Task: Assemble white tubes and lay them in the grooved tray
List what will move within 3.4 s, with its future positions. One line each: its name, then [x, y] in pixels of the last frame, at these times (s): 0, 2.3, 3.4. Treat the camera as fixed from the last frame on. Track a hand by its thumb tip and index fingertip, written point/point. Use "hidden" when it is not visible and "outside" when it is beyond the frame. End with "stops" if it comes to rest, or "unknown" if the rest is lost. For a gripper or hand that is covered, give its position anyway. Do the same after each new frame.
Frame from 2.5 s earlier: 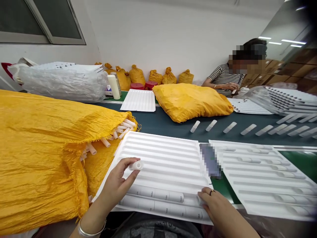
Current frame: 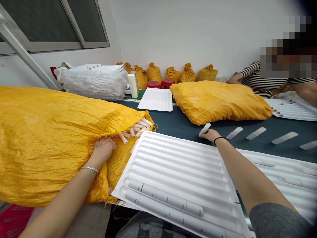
white tube: [205, 130] [237, 136] [237, 136]
white tube: hidden [211, 128] [208, 134]
short white tube cap: hidden [173, 198] [186, 191]
right hand: [201, 135]/[205, 134] [200, 130]/[202, 128] [190, 198]/[184, 189]

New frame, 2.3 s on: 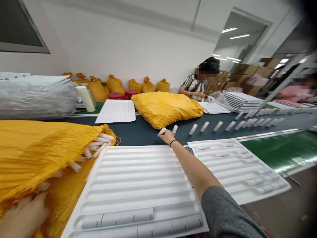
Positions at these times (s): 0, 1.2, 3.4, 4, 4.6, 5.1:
white tube: [162, 132] [157, 139] stops
white tube: hidden [47, 200] [151, 141] stops
white tube: hidden hidden [44, 187] [46, 210] hidden hidden
short white tube cap: [145, 214] [155, 198] hidden hidden hidden hidden
short white tube cap: [127, 217] [127, 217] [127, 217] [127, 186] [129, 187] [131, 185]
right hand: [159, 134]/[161, 133] [156, 205]/[150, 199] [151, 138]/[155, 144] [130, 190]/[125, 183] [137, 187]/[125, 181] [134, 183]/[129, 182]

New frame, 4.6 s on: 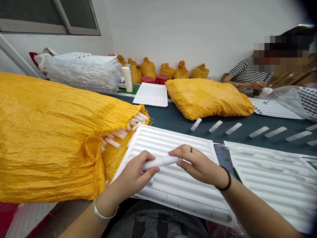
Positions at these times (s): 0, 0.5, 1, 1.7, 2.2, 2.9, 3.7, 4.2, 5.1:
white tube: [155, 163] [161, 156] [168, 157] [186, 120] [219, 124] stops
white tube: hidden hidden hidden [117, 143] [138, 142] [134, 152] [148, 170] [166, 170] [180, 117]
short white tube cap: [146, 180] [146, 180] [146, 180] [146, 180] [146, 180] [147, 180] [158, 170] [169, 171] hidden
left hand: [156, 168]/[154, 163] [153, 166]/[159, 162] [155, 170]/[161, 167] [110, 143]/[115, 140] [136, 147]/[136, 140] [137, 157]/[136, 149] [144, 176]/[151, 165] [148, 176]/[158, 165] [119, 143]/[121, 139]
right hand: [179, 163]/[169, 154] [177, 159]/[169, 156] [175, 169]/[168, 162] [183, 124]/[185, 123] [152, 189]/[151, 183] [149, 187]/[149, 181] [165, 174]/[156, 164] [171, 169]/[165, 165] [176, 123]/[178, 122]

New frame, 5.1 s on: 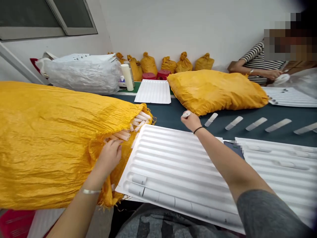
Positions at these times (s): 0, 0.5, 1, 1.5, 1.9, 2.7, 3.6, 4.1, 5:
white tube: [186, 115] [216, 132] stops
white tube: hidden [126, 140] [146, 150] hidden hidden hidden [186, 119] [193, 125] [193, 125]
white tube: hidden hidden hidden hidden hidden hidden hidden [123, 139] [113, 174]
short white tube cap: [139, 179] [139, 179] [149, 162] [188, 169] [188, 171] [182, 172] hidden hidden hidden
short white tube cap: [136, 190] [136, 190] [136, 190] [136, 190] [136, 190] [136, 190] [136, 190] [136, 190] [153, 153]
right hand: [181, 121]/[183, 120] [166, 147]/[167, 150] [151, 171]/[150, 162] [197, 174]/[184, 161] [196, 178]/[185, 165] [183, 165]/[185, 178] [182, 124]/[182, 122] [164, 149]/[167, 152] [151, 157]/[146, 147]

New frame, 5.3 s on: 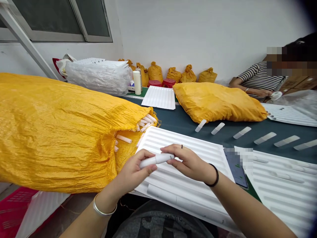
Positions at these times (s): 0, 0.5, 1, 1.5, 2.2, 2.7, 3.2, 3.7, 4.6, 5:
white tube: [150, 161] [153, 159] [211, 125] stops
white tube: hidden hidden [129, 134] [141, 139] [159, 160] [167, 142] [197, 123] stops
white tube: hidden hidden hidden hidden hidden hidden [114, 146] [146, 148] [168, 165] [170, 163]
short white tube cap: hidden hidden [155, 191] [152, 192] [167, 159] hidden hidden hidden hidden hidden
short white tube cap: hidden hidden hidden hidden [169, 196] [169, 196] [169, 196] [165, 193] [183, 164] [182, 164]
left hand: [153, 163]/[151, 158] [148, 162]/[147, 151] [130, 138]/[133, 137] [144, 150]/[145, 144] [156, 165]/[159, 157] [143, 156]/[143, 143] [116, 145]/[118, 144] [147, 153]/[147, 145] [161, 171]/[166, 161] [159, 169]/[167, 157]
right hand: [170, 160]/[161, 151] [166, 152]/[164, 148] unknown

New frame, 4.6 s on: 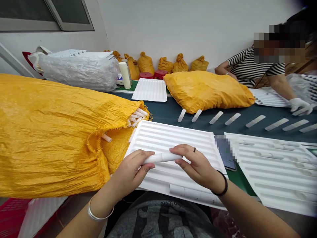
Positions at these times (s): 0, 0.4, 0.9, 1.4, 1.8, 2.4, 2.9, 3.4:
white tube: [155, 158] [157, 157] [160, 139] [179, 114] [179, 114] [179, 114] [179, 114] hidden
white tube: hidden hidden hidden [119, 134] [150, 149] [170, 163] [167, 164] [172, 114]
short white tube cap: [177, 190] [177, 190] [177, 190] [177, 190] [174, 188] [190, 162] [182, 161] hidden
left hand: [151, 165]/[156, 155] [149, 163]/[156, 151] [135, 150]/[137, 137] [119, 135]/[121, 133] [145, 147]/[143, 142] [170, 164]/[167, 161] [170, 167]/[169, 162] [113, 130]/[116, 129]
right hand: [178, 160]/[170, 151] [174, 158]/[169, 150] [161, 142]/[163, 139] [173, 123]/[178, 123] [175, 193]/[169, 185] [193, 167]/[184, 155] [186, 167]/[179, 157] [168, 116]/[171, 116]

